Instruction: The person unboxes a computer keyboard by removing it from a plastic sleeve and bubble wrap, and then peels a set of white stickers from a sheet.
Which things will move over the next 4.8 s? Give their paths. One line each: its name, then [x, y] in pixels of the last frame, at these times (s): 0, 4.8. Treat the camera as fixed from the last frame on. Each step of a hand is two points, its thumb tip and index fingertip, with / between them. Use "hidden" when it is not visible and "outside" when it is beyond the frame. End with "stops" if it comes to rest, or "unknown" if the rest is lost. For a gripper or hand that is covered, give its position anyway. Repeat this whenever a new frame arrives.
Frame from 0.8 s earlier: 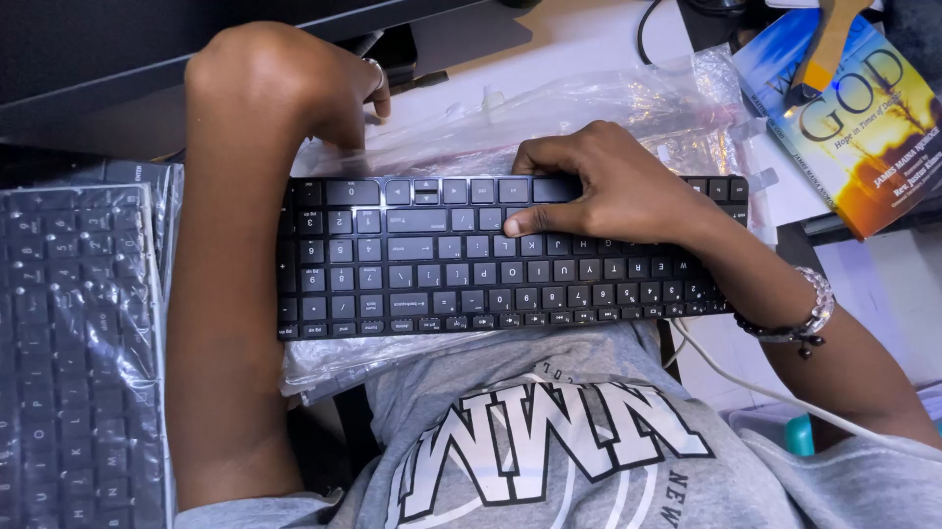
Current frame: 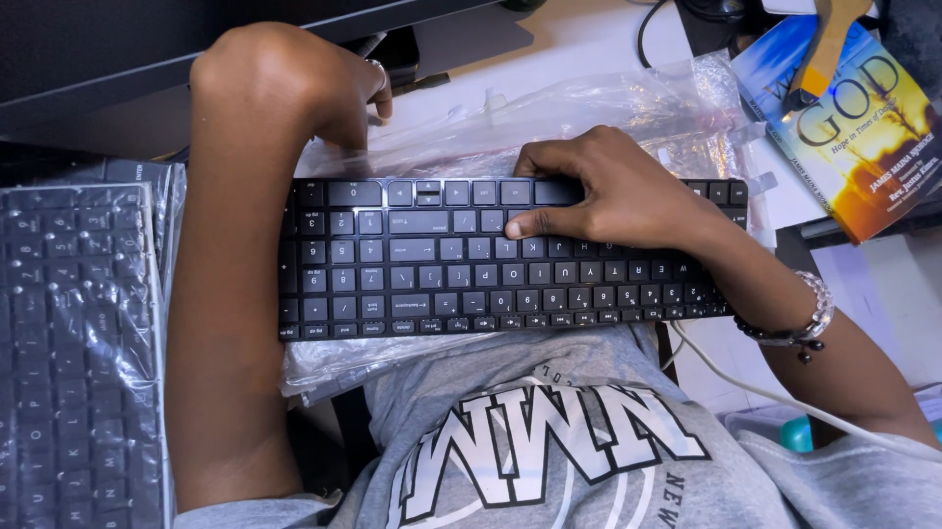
clear plastic sleeve with white stickers: [515, 135] [553, 287]
left hand: [347, 165]/[374, 119] [500, 238]/[571, 240]

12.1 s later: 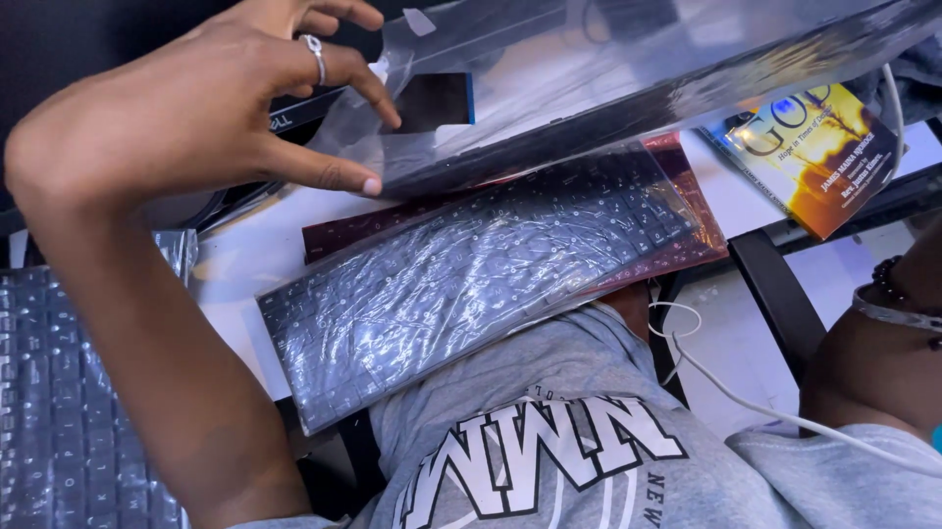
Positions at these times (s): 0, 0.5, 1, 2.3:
black laptop keyboard with silver back: [662, 96] [630, 94] [603, 103] [591, 137]
clear plastic sleeve with white stickers: [648, 66] [622, 65] [588, 81] [598, 129]
left hand: [370, 195]/[388, 131] [350, 123]/[313, 134] [351, 103]/[309, 111] [365, 184]/[342, 175]

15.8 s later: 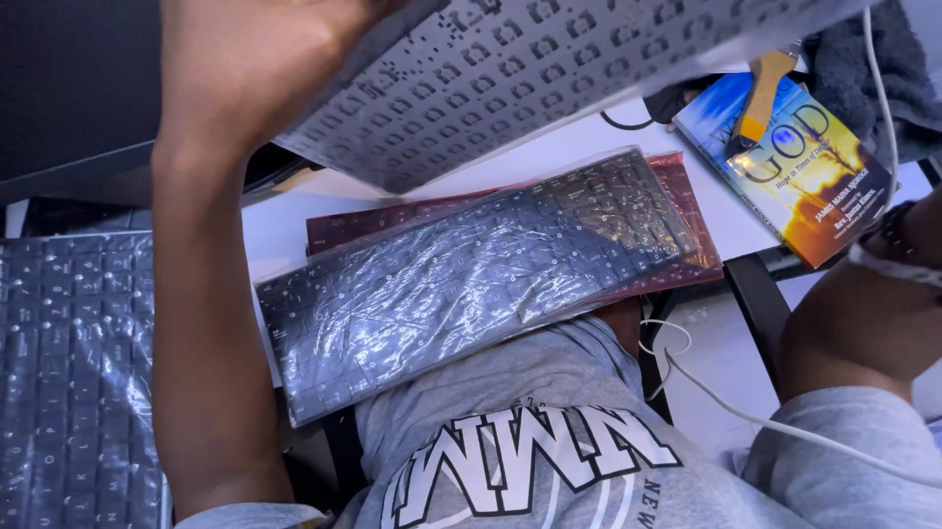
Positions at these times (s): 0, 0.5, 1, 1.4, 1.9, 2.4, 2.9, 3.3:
black laptop keyboard with silver back: hidden hidden [455, 198] [440, 266] [427, 253] [428, 277] [420, 268] [436, 317]
clear plastic sleeve with white stickers: hidden hidden [455, 177] [441, 224] [422, 215] [418, 218] [414, 222] [407, 241]

